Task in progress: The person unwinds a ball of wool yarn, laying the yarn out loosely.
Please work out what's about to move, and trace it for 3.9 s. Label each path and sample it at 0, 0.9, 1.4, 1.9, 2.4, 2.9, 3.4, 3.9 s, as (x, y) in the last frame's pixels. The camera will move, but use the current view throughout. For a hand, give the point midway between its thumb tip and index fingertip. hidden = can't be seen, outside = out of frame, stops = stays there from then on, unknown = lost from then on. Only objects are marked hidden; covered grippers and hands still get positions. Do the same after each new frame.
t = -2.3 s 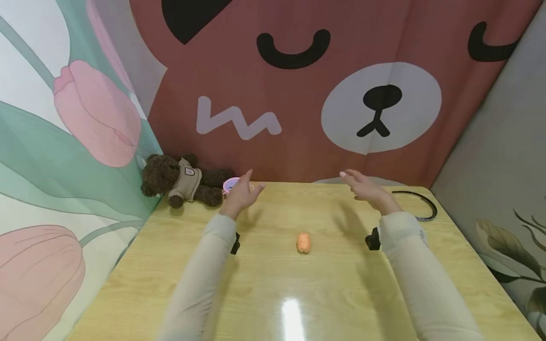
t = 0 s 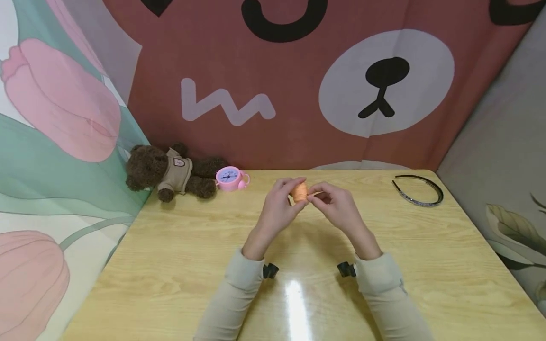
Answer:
orange yarn ball: (299, 192) (300, 190) (296, 187) (294, 188) (288, 184) stops
left hand: (309, 191) (309, 189) (305, 183) (301, 182) (294, 179) (299, 182) stops
right hand: (310, 197) (313, 193) (315, 187) (317, 186) (318, 189) (325, 183) (338, 178) (339, 177)

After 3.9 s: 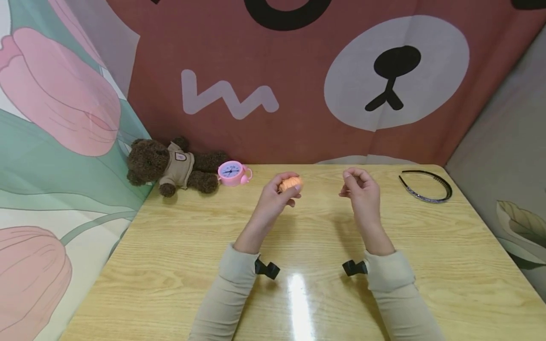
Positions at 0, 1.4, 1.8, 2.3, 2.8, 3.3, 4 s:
orange yarn ball: (290, 185) (294, 184) (293, 184) (287, 180) (289, 181) (303, 186) (301, 189)
right hand: (345, 174) (333, 177) (350, 171) (375, 166) (378, 167) (314, 187) (334, 179)

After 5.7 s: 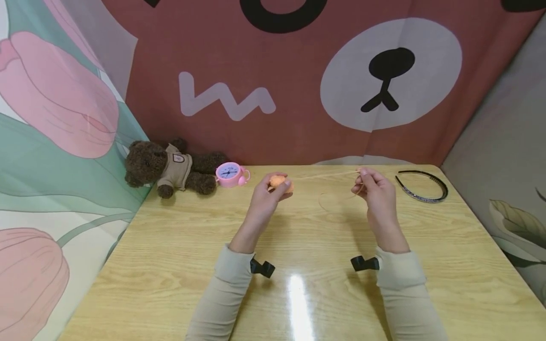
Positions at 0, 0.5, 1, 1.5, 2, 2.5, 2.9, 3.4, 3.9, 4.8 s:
orange yarn ball: (281, 184) (273, 180) (288, 190) (287, 187) (283, 183) (276, 179) (271, 177) (284, 181) (292, 185) (287, 185)
left hand: (291, 178) (287, 179) (305, 190) (300, 184) (294, 179) (286, 175) (282, 172) (296, 178) (303, 181) (296, 178)
right hand: (362, 170) (370, 170) (329, 180) (312, 200) (344, 178) (376, 171) (392, 175) (357, 171) (297, 201) (338, 175)

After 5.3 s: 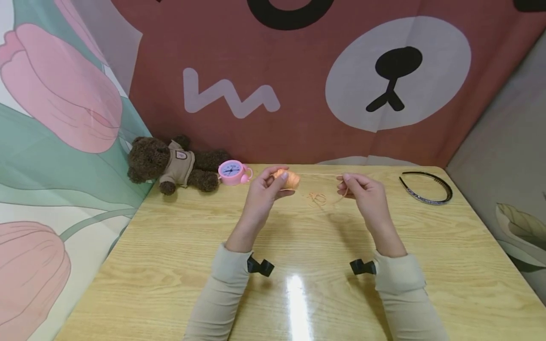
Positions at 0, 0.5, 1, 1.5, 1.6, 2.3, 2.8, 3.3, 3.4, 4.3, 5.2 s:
orange yarn ball: (286, 179) (276, 174) (271, 173) (274, 178) (269, 177) (271, 175) (292, 184) (282, 192) (284, 193) (281, 180) (270, 176)
left hand: (292, 172) (285, 169) (278, 166) (281, 171) (279, 170) (277, 167) (296, 173) (290, 178) (294, 179) (289, 174) (275, 165)
right hand: (344, 176) (360, 171) (390, 166) (417, 169) (421, 170) (413, 170) (296, 199) (315, 190) (316, 188) (344, 180) (382, 163)

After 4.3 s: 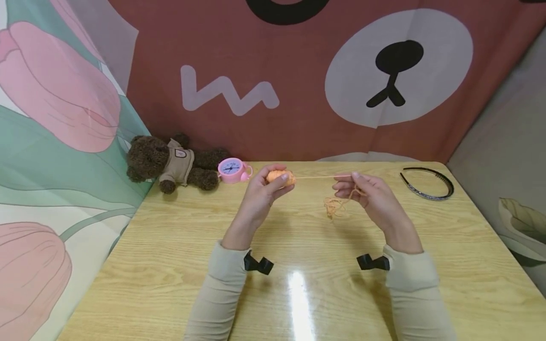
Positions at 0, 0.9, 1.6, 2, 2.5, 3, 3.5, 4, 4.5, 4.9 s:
orange yarn ball: (281, 178) (270, 174) (267, 172) (262, 169) (273, 175) (293, 186) (293, 193) (283, 177) (270, 173) (265, 170)
left hand: (289, 172) (275, 163) (269, 160) (263, 159) (275, 163) (297, 176) (306, 185) (295, 172) (279, 166) (274, 165)
right hand: (345, 177) (383, 160) (420, 157) (440, 163) (368, 166) (299, 199) (336, 174) (360, 166) (399, 161) (416, 164)

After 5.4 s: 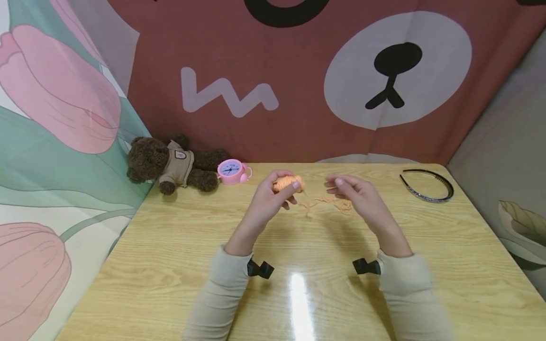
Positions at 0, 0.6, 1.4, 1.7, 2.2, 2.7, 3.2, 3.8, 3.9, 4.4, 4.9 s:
orange yarn ball: (288, 185) (293, 190) (273, 175) (270, 176) (293, 187) (284, 183) (273, 176) (267, 174) (267, 174) (289, 185) (294, 189)
left hand: (299, 180) (304, 186) (283, 170) (281, 171) (304, 186) (297, 180) (285, 173) (278, 170) (279, 171) (303, 183) (308, 186)
right hand: (334, 179) (335, 180) (397, 163) (397, 166) (315, 189) (322, 188) (366, 168) (402, 167) (396, 168) (328, 184) (310, 197)

